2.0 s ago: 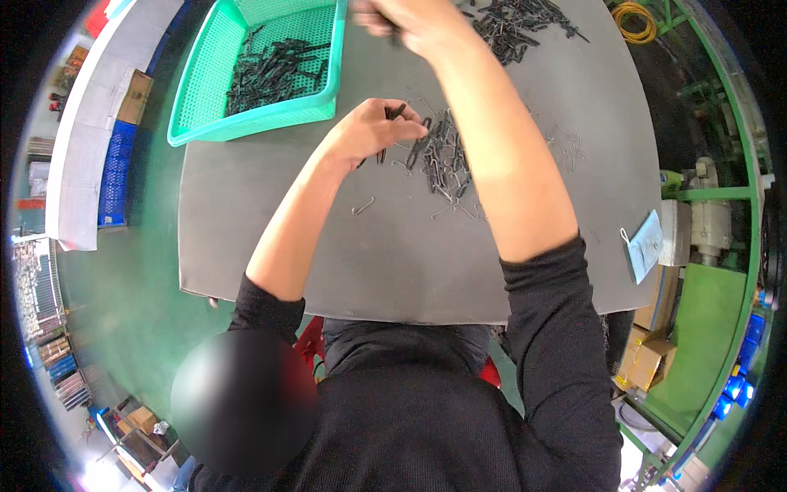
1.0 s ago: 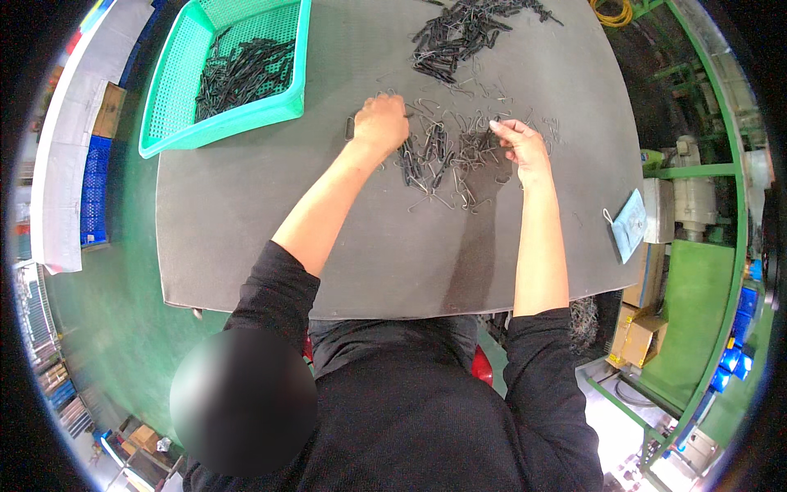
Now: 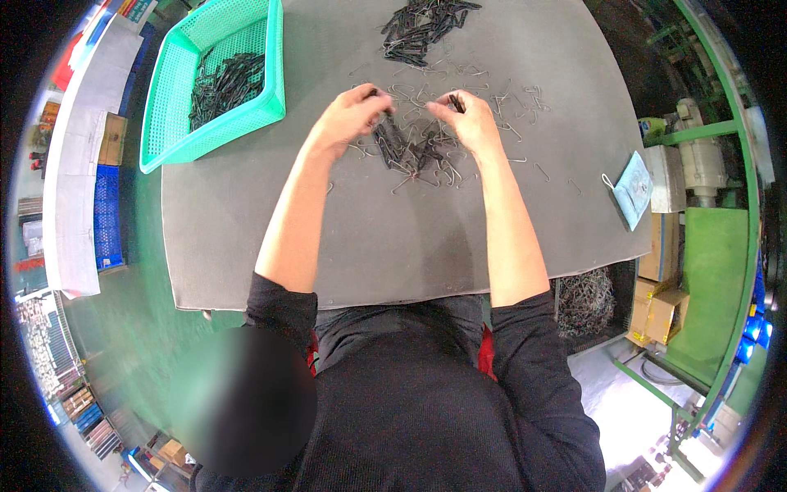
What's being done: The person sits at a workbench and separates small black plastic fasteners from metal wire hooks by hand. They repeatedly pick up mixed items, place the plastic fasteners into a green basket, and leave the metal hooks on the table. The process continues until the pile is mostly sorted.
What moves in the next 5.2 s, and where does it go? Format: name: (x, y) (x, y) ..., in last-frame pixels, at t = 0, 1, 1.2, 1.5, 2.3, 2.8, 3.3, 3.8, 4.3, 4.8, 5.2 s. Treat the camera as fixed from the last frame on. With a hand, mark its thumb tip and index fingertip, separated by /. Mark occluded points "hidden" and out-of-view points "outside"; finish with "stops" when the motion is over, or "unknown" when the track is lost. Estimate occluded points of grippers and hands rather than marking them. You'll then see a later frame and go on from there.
pile of metal wire hooks: (433, 154) (433, 154) (433, 154) (433, 154) (433, 154) (433, 154) (433, 154) (449, 119) (430, 138) (410, 162) (411, 218)
bunch of black plastic fasteners: (375, 101) (366, 125) (344, 142) (384, 147) (355, 133) (403, 138) (390, 139) (327, 97) hidden hidden hidden
bunch of black plastic fasteners: (455, 103) (427, 137) (447, 140) (456, 122) hidden hidden hidden hidden hidden hidden hidden
left hand: (387, 103)/(387, 110) (378, 124)/(367, 135) (362, 119)/(361, 135) (393, 126)/(396, 135) (353, 99)/(372, 100) (410, 136)/(417, 124) (388, 137)/(374, 134) (332, 95)/(323, 92) (336, 56)/(339, 37) (406, 159)/(412, 128) (372, 38)/(368, 26)
right hand: (426, 110)/(435, 108) (422, 153)/(437, 145) (432, 144)/(434, 144) (436, 95)/(429, 97) (383, 151)/(375, 134) (398, 155)/(402, 165) (508, 107)/(524, 90) (445, 81)/(453, 55) (546, 157)/(559, 138) (405, 166)/(419, 122) (474, 42)/(485, 29)

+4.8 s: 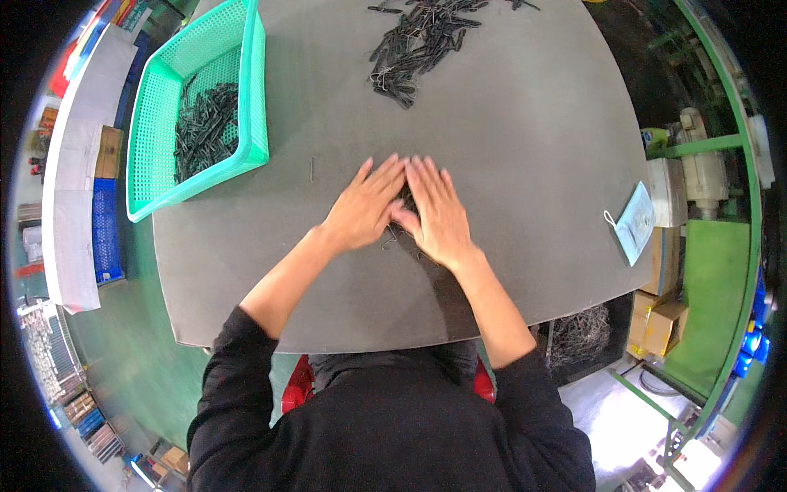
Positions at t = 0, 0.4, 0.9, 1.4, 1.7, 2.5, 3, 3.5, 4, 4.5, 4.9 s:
pile of metal wire hooks: (403, 212) (406, 262) stops
pile of black fasteners mixed with hooks: (413, 47) (413, 47) (407, 113) (440, 132) (425, 110) (455, 120) (440, 117) stops
bunch of black plastic fasteners: hidden hidden hidden hidden hidden hidden (500, 153) (530, 99) (551, 157) (571, 193) (523, 182)
bunch of black plastic fasteners: hidden hidden hidden hidden hidden hidden hidden hidden hidden (458, 119) (463, 155)
left hand: (399, 208)/(406, 174) (362, 68)/(358, 53) (393, 109)/(395, 82) (370, 131)/(370, 110) (383, 112)/(385, 95) (409, 140)/(407, 111) (436, 169)/(438, 157) (449, 178)/(455, 166) (482, 118)/(484, 106) (473, 128)/(454, 117) (467, 170)/(458, 162)
right hand: (397, 217)/(413, 168) (475, 69)/(488, 52) (397, 144)/(403, 94) (495, 114)/(502, 105) (419, 87)/(447, 68) (521, 83)/(523, 71) (501, 157)/(505, 152) (518, 108)/(522, 101) (543, 152)/(547, 153) (574, 182)/(570, 180) (513, 191)/(520, 186)

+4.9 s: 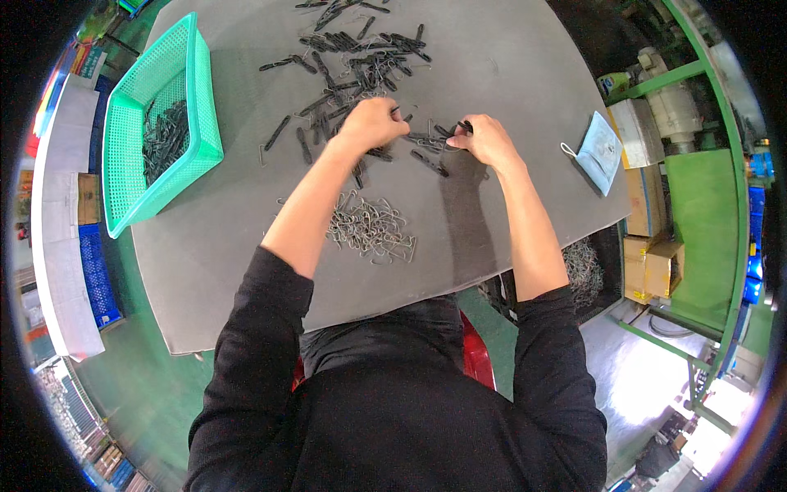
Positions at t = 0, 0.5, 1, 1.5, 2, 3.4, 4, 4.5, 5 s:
bunch of black plastic fasteners: (465, 128) (432, 128) (441, 160) hidden hidden hidden hidden hidden hidden
bunch of black plastic fasteners: (396, 114) (400, 115) (371, 115) hidden hidden hidden hidden hidden hidden
bunch of black plastic fasteners: hidden hidden hidden hidden hidden (308, 118) (282, 125) (254, 134) (140, 140)
bunch of black plastic fasteners: hidden hidden hidden hidden hidden (349, 114) (343, 81) (375, 79) (138, 90)
left hand: (402, 126)/(393, 122) (405, 132)/(405, 117) (379, 126)/(371, 115) (112, 152)/(99, 143) (286, 126)/(277, 113) (302, 97)/(314, 97) (334, 136)/(323, 128) (247, 131)/(260, 137) (148, 136)/(143, 135)
right hand: (455, 139)/(463, 134) (428, 138)/(433, 126) (441, 165)/(451, 156) (140, 105)/(155, 73) (375, 133)/(375, 112) (355, 119)/(366, 111) (334, 90)/(351, 80) (353, 67)/(362, 70) (108, 75)/(114, 63)

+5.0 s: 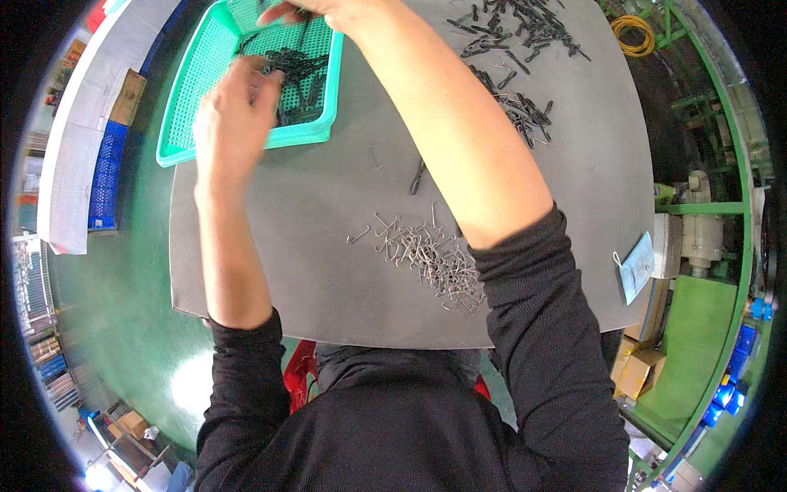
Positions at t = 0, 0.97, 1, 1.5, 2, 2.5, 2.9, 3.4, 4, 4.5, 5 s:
pile of black fasteners mixed with hooks: (516, 108) (516, 108) (516, 108) (516, 108) (516, 108) (516, 108) (516, 108) (516, 108) (516, 108) (516, 108) (469, 163)
bunch of black plastic fasteners: hidden (456, 210) (458, 217) (434, 173) (439, 157) (444, 140) (448, 126) hidden hidden hidden hidden
bunch of black plastic fasteners: hidden (473, 210) (476, 210) (498, 131) (471, 142) (536, 177) (486, 84) (491, 87) (460, 106) hidden hidden
left hand: (280, 75)/(270, 69) (451, 216)/(457, 201) (454, 220)/(461, 205) (436, 170)/(436, 170) (465, 87)/(479, 74) (463, 102)/(460, 96) (457, 132)/(455, 124) (312, 30)/outside (432, 92)/(426, 83) (212, 60)/(206, 50) (491, 81)/(491, 74)
right hand: outside (468, 220)/(483, 213) (468, 220)/(482, 215) (479, 131)/(485, 130) (473, 149)/(479, 143) (541, 141)/(532, 157) (474, 83)/(478, 86) (474, 62)/(478, 73) (450, 115)/(463, 116) (299, 14)/outside (506, 130)/(511, 126)

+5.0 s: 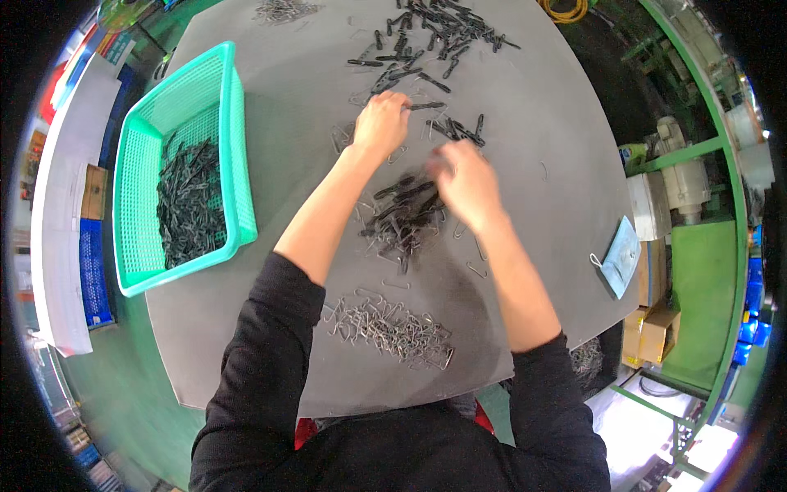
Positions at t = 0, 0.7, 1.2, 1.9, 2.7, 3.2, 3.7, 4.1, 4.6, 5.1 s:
bunch of black plastic fasteners: (421, 107) (412, 107) (404, 115) (364, 130) (376, 168) (337, 192) (371, 225) (402, 244) (376, 223) (445, 264)
bunch of black plastic fasteners: hidden (449, 130) (472, 137) (485, 184) (448, 182) (468, 205) (454, 215) (453, 244) (462, 271) (478, 218)
left hand: (413, 113)/(413, 105) (409, 102)/(399, 91) (394, 113)/(396, 104) (372, 135)/(373, 143) (384, 161)/(388, 171) (337, 190)/(355, 188) (395, 234)/(390, 236) (414, 259)/(404, 241) (392, 240)/(389, 221) (432, 262)/(435, 253)
right hand: (437, 167)/(445, 158) (448, 141)/(472, 125) (469, 146)/(479, 144) (483, 196)/(495, 188) (453, 198)/(458, 184) (467, 225)/(475, 220) (450, 237)/(463, 232) (442, 263)/(451, 259) (450, 280)/(465, 282) (457, 227)/(482, 235)

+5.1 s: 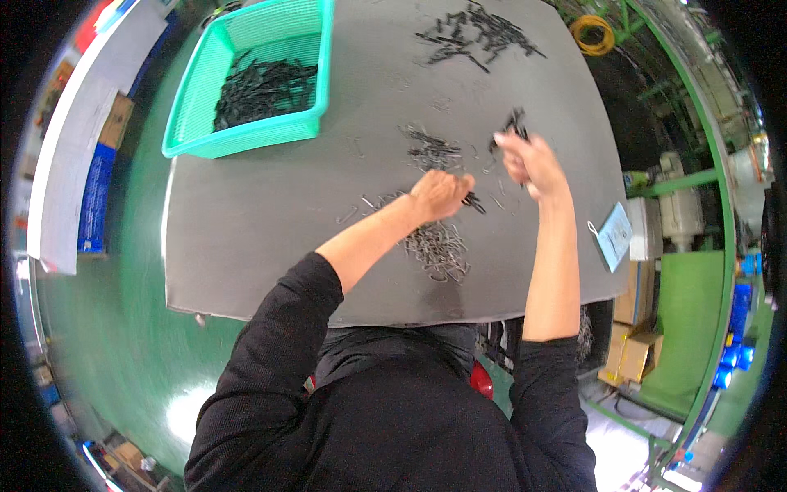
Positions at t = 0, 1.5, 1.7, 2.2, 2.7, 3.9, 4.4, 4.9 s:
bunch of black plastic fasteners: hidden (441, 130) (404, 131) (395, 140) (386, 150) (383, 167) (395, 177) hidden
black plastic fastener: hidden (495, 170) (487, 159) (486, 184) (473, 190) (454, 177) hidden hidden
left hand: (459, 197)/(463, 189) (436, 136)/(440, 131) (413, 125)/(413, 128) (425, 151)/(421, 143) (394, 144)/(398, 147) (393, 160)/(393, 167) (391, 154)/(401, 155) (358, 67)/(360, 51)
right hand: (498, 137)/(514, 148) (503, 172)/(500, 161) (492, 171)/(489, 160) (490, 195)/(492, 185) (469, 195)/(464, 187) (432, 199)/(444, 198) (448, 156)/(465, 138) (482, 106)/(496, 91)

